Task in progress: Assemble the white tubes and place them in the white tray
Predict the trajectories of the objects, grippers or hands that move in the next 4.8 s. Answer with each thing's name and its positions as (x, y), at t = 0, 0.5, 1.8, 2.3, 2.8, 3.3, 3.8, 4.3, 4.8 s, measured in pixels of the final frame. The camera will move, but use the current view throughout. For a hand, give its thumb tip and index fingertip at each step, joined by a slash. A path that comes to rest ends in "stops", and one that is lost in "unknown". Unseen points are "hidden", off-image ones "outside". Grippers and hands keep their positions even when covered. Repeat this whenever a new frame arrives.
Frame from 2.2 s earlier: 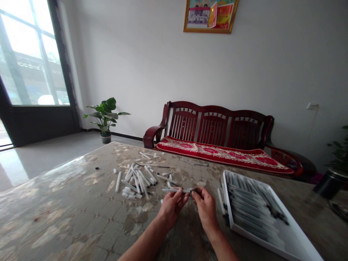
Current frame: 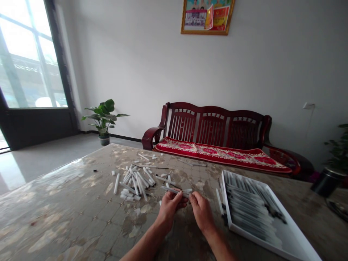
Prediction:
white pen tube: (177, 192) (179, 194) (186, 209) (176, 197) (157, 185) (161, 187) (167, 188) (177, 190) (178, 191)
small translucent pen cap: (160, 203) (160, 203) (160, 203) (165, 203) (169, 203) (174, 203) (182, 197) (190, 190) (189, 191)
left hand: (184, 192)/(181, 193) (184, 192)/(181, 193) (191, 197)/(197, 215) (174, 183)/(176, 190) (156, 177)/(158, 184) (160, 180)/(161, 183) (165, 180)/(164, 186) (173, 185)/(171, 188) (175, 186)/(173, 189)
right hand: (189, 193)/(189, 203) (192, 190)/(189, 202) (197, 190)/(202, 205) (181, 203)/(177, 199) (161, 239)/(155, 217) (183, 203)/(176, 198) (186, 199)/(180, 194) (190, 191)/(192, 188) (190, 191)/(193, 191)

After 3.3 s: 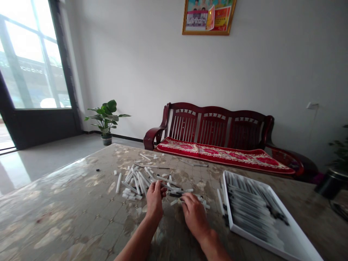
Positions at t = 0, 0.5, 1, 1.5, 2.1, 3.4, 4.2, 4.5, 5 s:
white pen tube: (162, 186) (168, 188) (178, 190) (179, 190) (182, 191) (268, 189) hidden hidden hidden
small translucent pen cap: (175, 202) (183, 196) (191, 190) (190, 191) (190, 191) (264, 175) hidden hidden hidden
pen refill with black grip: (165, 179) (165, 179) (165, 179) (165, 179) (165, 179) (165, 179) (156, 175) (151, 186) (171, 187)
left hand: (162, 179)/(162, 183) (166, 180)/(165, 186) (174, 185)/(172, 187) (177, 186)/(174, 189) (181, 189)/(177, 189) (186, 197)/(185, 196) (155, 186)/(157, 188) (149, 185)/(153, 187) (168, 183)/(170, 186)
right hand: (184, 203)/(177, 198) (187, 199)/(181, 194) (191, 191)/(193, 188) (191, 191)/(194, 191) (191, 193)/(196, 195) (262, 178)/(263, 184) (162, 178)/(161, 179) (159, 185)/(158, 184) (181, 194)/(185, 194)

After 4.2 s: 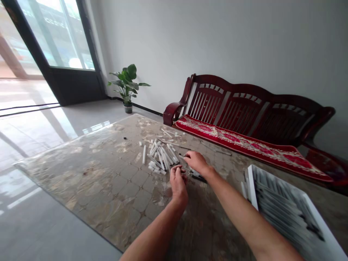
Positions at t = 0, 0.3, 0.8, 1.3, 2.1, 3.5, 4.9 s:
bunch of white tubes: (163, 155) (163, 155) (163, 155) (163, 155) (168, 157) (210, 173) (204, 166)
pen refill with black grip: (184, 157) (177, 166) (201, 176) (212, 180) (213, 178) (235, 178) (214, 174)
left hand: (179, 166)/(180, 167) (173, 163)/(177, 166) (193, 166)/(193, 168) (167, 161)/(168, 154) (179, 165)/(176, 160) (201, 179)/(207, 174) (191, 163)/(190, 166)
right hand: (185, 159)/(184, 159) (181, 163)/(180, 163) (207, 180)/(208, 180) (220, 181)/(219, 180) (220, 182)/(214, 177) (226, 179)/(227, 179) (217, 183)/(215, 182)

